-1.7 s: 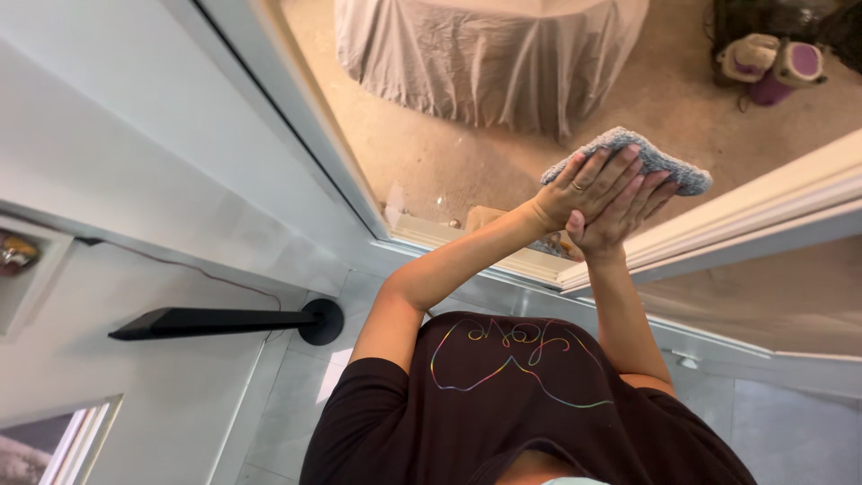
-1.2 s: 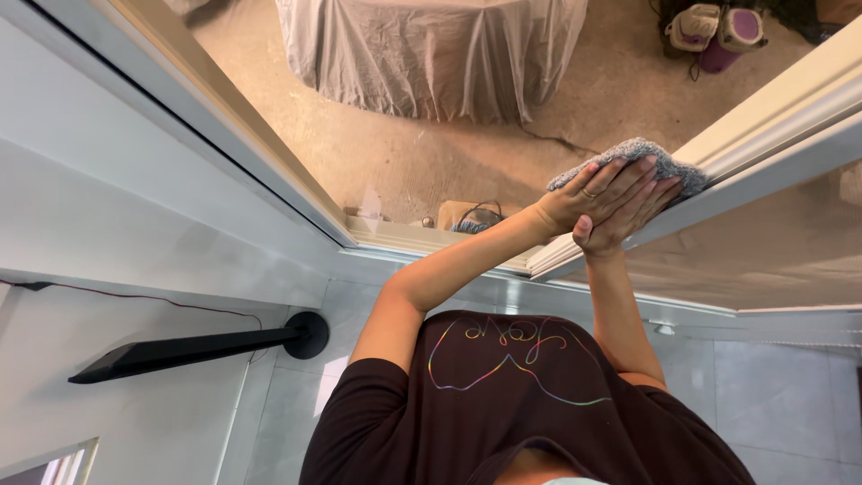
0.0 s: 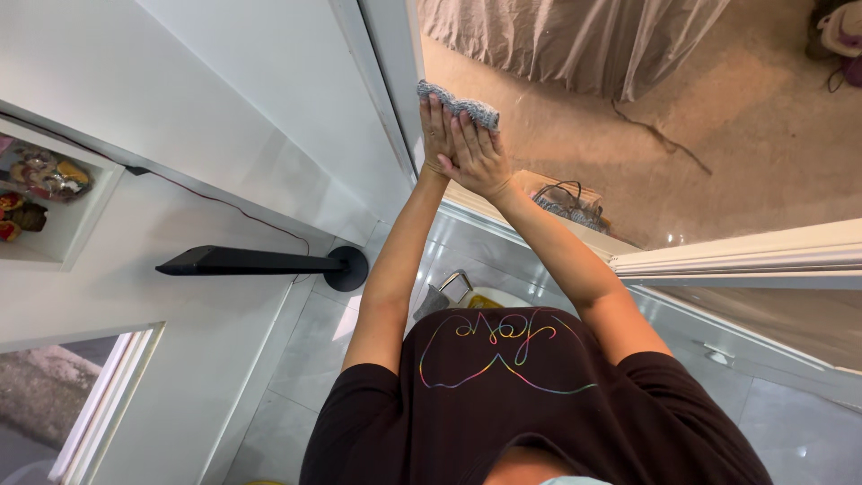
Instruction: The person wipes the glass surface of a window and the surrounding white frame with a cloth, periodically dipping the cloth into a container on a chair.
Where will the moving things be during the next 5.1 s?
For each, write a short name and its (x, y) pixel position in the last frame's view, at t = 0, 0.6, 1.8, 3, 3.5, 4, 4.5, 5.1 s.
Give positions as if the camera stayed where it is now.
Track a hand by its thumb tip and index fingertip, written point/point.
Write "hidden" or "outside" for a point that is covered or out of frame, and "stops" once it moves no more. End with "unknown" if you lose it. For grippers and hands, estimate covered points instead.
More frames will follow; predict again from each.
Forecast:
light grey fluffy cloth: (458, 106) (565, 157) (752, 232) (701, 243) (616, 214) (473, 155) (456, 154) (592, 218)
left hand: (470, 124)/(456, 106) (561, 175)/(553, 154) (716, 254)/(751, 238) (677, 262)/(708, 251) (598, 234)/(620, 219) (476, 173)/(467, 154) (473, 173)/(452, 152) (583, 237)/(592, 215)
right hand: (441, 153)/(458, 116) (533, 199)/(565, 170) (712, 260)/(781, 246) (664, 261)/(725, 256) (581, 235)/(629, 218) (457, 186)/(466, 159) (451, 186)/(451, 159) (577, 246)/(592, 225)

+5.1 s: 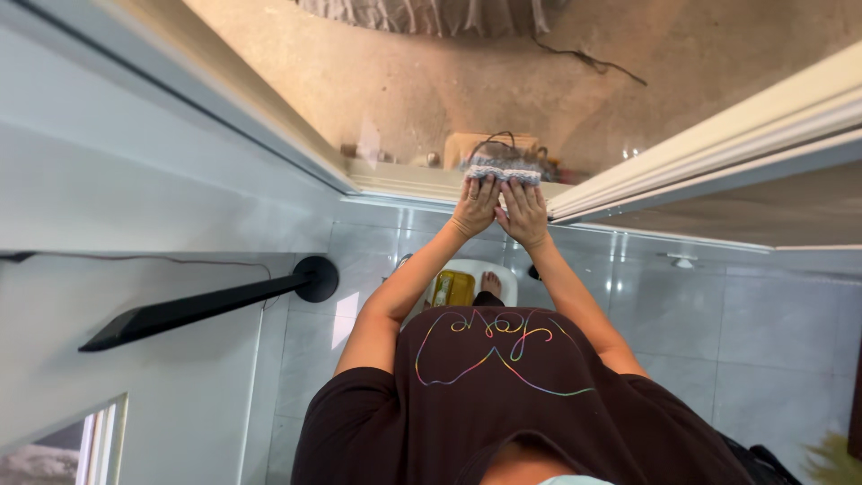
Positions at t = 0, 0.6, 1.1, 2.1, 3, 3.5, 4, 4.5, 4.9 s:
light grey fluffy cloth: (502, 175) (574, 193) (576, 196) (380, 174) (391, 183) (492, 200) (557, 208) (533, 206) (441, 196)
left hand: (500, 195)/(501, 172) (568, 212)/(588, 194) (568, 199)/(565, 202) (364, 173)/(373, 179) (385, 178)/(392, 178) (490, 198)/(495, 195) (558, 209)/(560, 214) (531, 201)/(533, 200) (438, 186)/(442, 193)
right hand: (495, 207)/(502, 182) (583, 211)/(581, 201) (587, 200)/(584, 194) (395, 180)/(391, 179) (400, 186)/(397, 187) (507, 194)/(498, 193) (574, 203)/(562, 203) (547, 199)/(537, 196) (450, 189)/(445, 189)

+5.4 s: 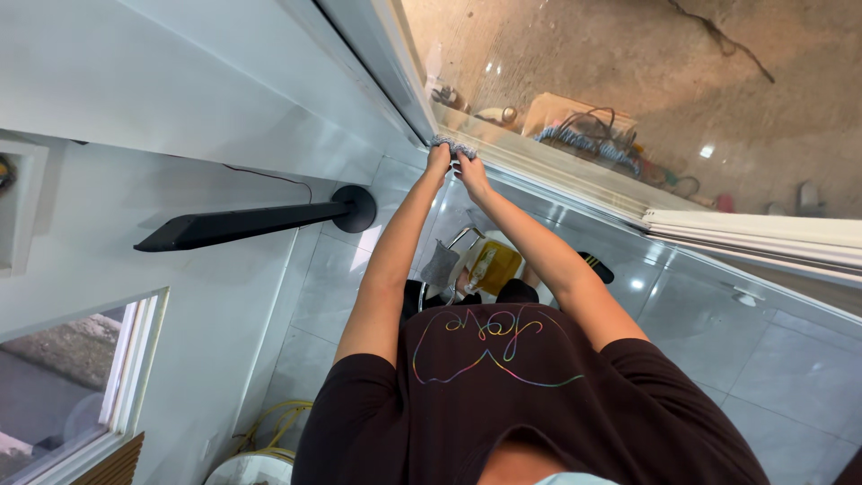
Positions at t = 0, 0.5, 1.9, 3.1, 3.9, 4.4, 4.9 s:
light grey fluffy cloth: (454, 148) (483, 161) (647, 220) (457, 144) (499, 213) (515, 262) (505, 286)
left hand: (450, 138)/(456, 137) (484, 146)/(494, 146) (643, 209)/(636, 224) (450, 136)/(452, 137) (484, 218)/(478, 207) (505, 267)/(498, 264) (498, 285)/(482, 274)
right hand: (454, 141)/(449, 142) (484, 151)/(481, 151) (651, 209)/(653, 205) (465, 139)/(460, 139) (515, 209)/(512, 193) (522, 249)/(515, 239) (514, 265)/(515, 251)

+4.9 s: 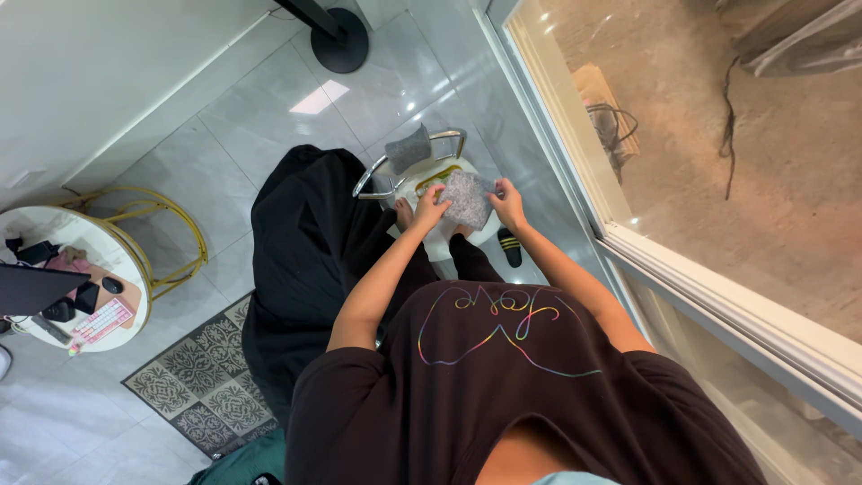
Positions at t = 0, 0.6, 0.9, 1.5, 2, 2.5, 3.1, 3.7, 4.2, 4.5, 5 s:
light grey fluffy cloth: (465, 199) (406, 199) (392, 201) (356, 167) (361, 173) (369, 182) stops
white-framed sliding window screen: (761, 384) (761, 384) (761, 384) (761, 384) (761, 384) (761, 384) (761, 384) outside outside outside outside
left hand: (455, 197)/(447, 178) (403, 210)/(395, 206) (392, 219)/(381, 215) (344, 170)/(338, 172) (359, 177)/(345, 161) (425, 204)/(420, 174) (637, 342)/(678, 361) (721, 342)/(769, 362) (691, 285)/(720, 286) (685, 227)/(715, 227) (650, 149)/(690, 140)
right hand: (482, 188)/(491, 176) (428, 191)/(430, 181) (402, 192)/(407, 186) (354, 146)/(358, 139) (382, 193)/(365, 176) (463, 206)/(459, 181) (663, 361)/(714, 378) (692, 338)/(736, 344) (672, 292)/(709, 286) (650, 271)/(703, 251) (650, 240)/(704, 209)

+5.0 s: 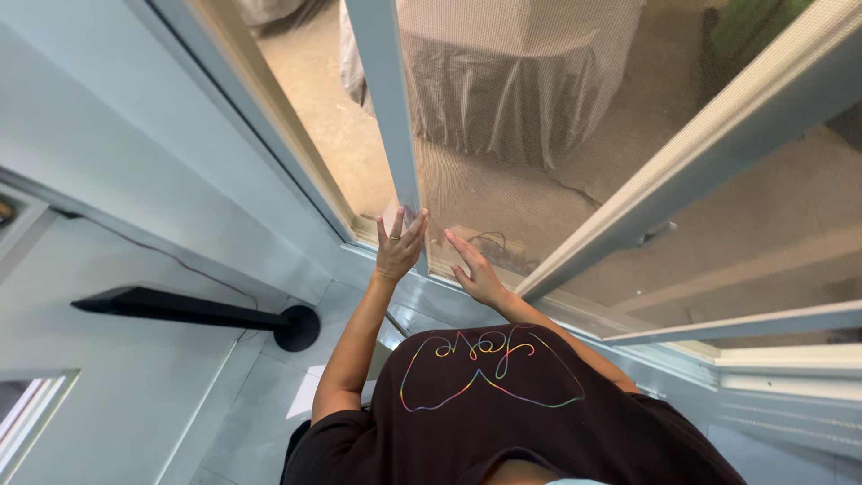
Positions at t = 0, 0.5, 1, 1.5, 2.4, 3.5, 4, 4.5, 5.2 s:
dark grey mesh cloth: (349, 348) (349, 348) (349, 348) (349, 348) (349, 348) (349, 348) (355, 345) (372, 308) (245, 143)
white-framed sliding window screen: (579, 168) (539, 148) (506, 124) (495, 114) (500, 209) stops
left hand: (419, 233)/(425, 217) (370, 219)/(376, 200) (326, 203)/(328, 184) (309, 197)/(311, 174) (375, 343)/(377, 321) (362, 368)/(347, 355) (356, 363)/(343, 343) (353, 320)/(351, 310) (231, 169)/(243, 148)
right hand: (453, 268)/(448, 234) (392, 242)/(383, 206) (332, 218)/(323, 183) (313, 211)/(306, 175) (396, 326)/(383, 302) (351, 339)/(354, 327) (345, 343)/(354, 340) (375, 291)/(375, 288) (277, 154)/(230, 136)

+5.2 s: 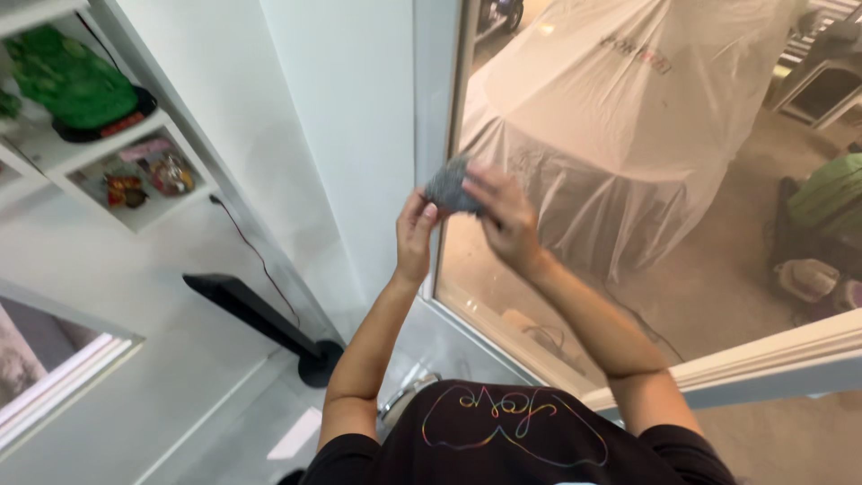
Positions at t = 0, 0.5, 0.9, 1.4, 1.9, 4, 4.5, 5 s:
dark grey mesh cloth: (455, 187) outside hidden hidden hidden hidden (841, 350) hidden
left hand: (434, 205)/(446, 191) (440, 108)/(432, 72) (468, 34)/outside outside outside outside outside (801, 322)/(856, 289)
right hand: (483, 204)/(467, 181) outside outside outside outside unknown

